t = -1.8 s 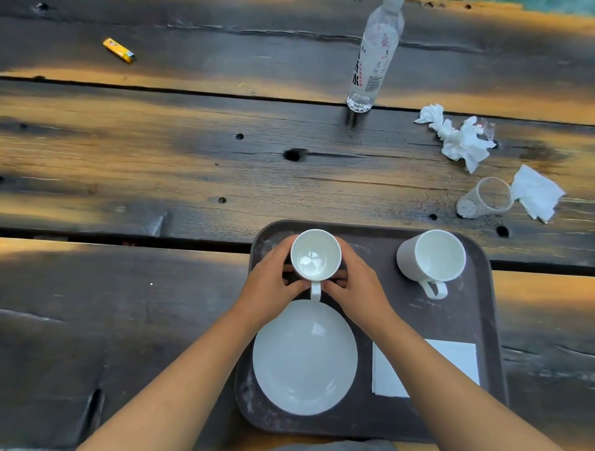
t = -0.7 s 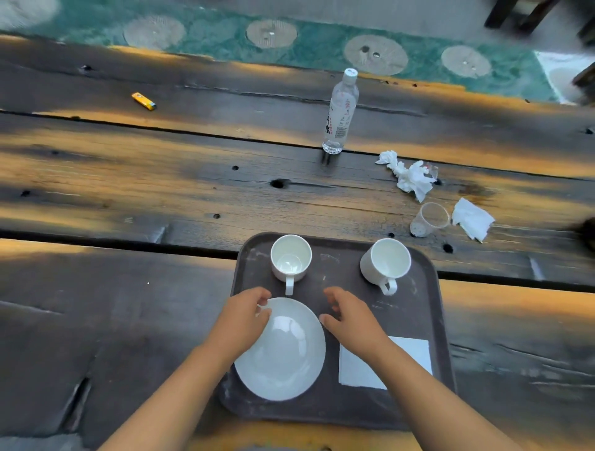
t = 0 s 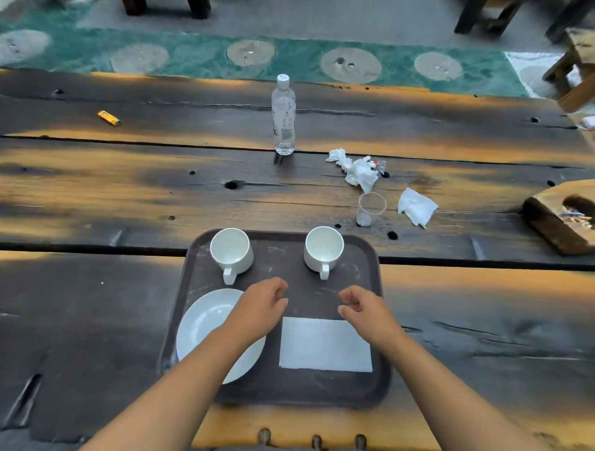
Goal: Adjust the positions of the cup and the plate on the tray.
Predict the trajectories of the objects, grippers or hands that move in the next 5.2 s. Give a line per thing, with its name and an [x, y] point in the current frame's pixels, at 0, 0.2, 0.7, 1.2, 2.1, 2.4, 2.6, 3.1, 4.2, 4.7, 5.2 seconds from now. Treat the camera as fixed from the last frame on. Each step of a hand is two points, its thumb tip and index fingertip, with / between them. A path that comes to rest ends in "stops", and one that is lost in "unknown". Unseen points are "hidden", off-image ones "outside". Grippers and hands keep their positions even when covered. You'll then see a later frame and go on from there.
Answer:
left hand: [283, 296]/[285, 287] [295, 281]/[294, 269] [318, 269]/[309, 234] [330, 266]/[318, 233] [325, 273]/[315, 239] [324, 274]/[312, 239] [325, 273]/[316, 236] [323, 273]/[315, 238] [318, 274]/[305, 239] [282, 311]/[278, 290] [195, 326]/[195, 308]
right hand: [341, 306]/[340, 296] [347, 289]/[347, 277] [333, 272]/[340, 240] [322, 267]/[328, 233] [321, 270]/[327, 234] [321, 272]/[325, 236] [322, 269]/[326, 235] [322, 270]/[329, 237] [333, 277]/[339, 244] [320, 317]/[320, 302] [267, 327]/[271, 315]

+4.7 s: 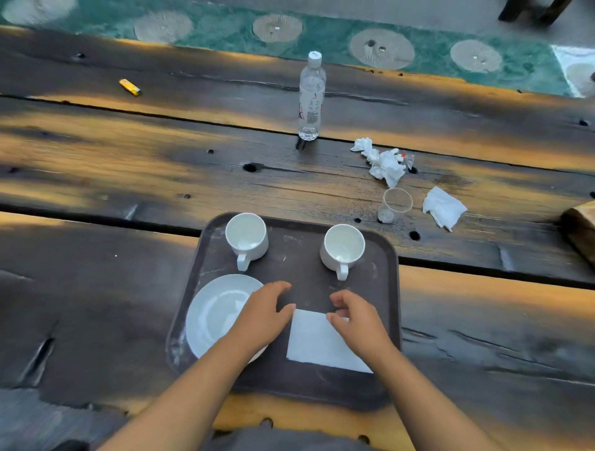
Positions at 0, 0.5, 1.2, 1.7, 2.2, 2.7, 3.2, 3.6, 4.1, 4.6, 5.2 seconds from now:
left hand: [291, 303]/[288, 281] [202, 310]/[203, 292] [194, 309]/[199, 299] [195, 308]/[199, 299] [198, 310]/[202, 299] [192, 310]/[198, 295] [298, 347]/[297, 340] [327, 372]/[323, 335] [322, 367]/[319, 328] [320, 374]/[318, 334] [319, 375]/[318, 335]
right hand: [329, 313]/[330, 297] [274, 318]/[279, 306] [272, 318]/[275, 322] [273, 319]/[275, 323] [274, 320]/[276, 323] [298, 328]/[293, 330] [349, 359]/[344, 341] [345, 374]/[349, 333] [343, 371]/[346, 329] [346, 375]/[346, 333] [353, 376]/[347, 333]

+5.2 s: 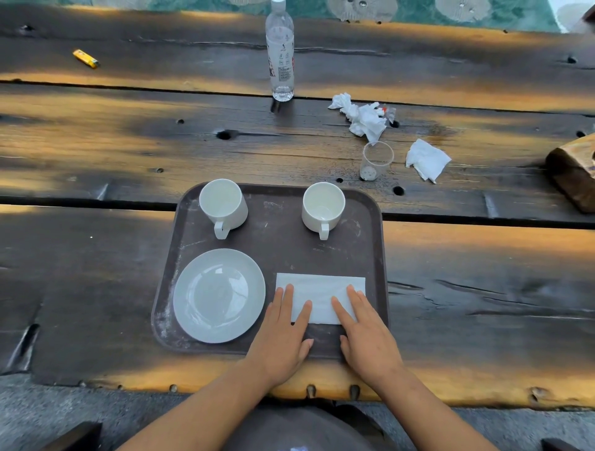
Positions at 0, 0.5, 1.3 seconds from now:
left hand: [311, 334]/[307, 296] [305, 329]/[307, 296] [264, 263]/[257, 266]
right hand: [345, 332]/[336, 292] [346, 331]/[335, 293] [322, 278]/[330, 283]

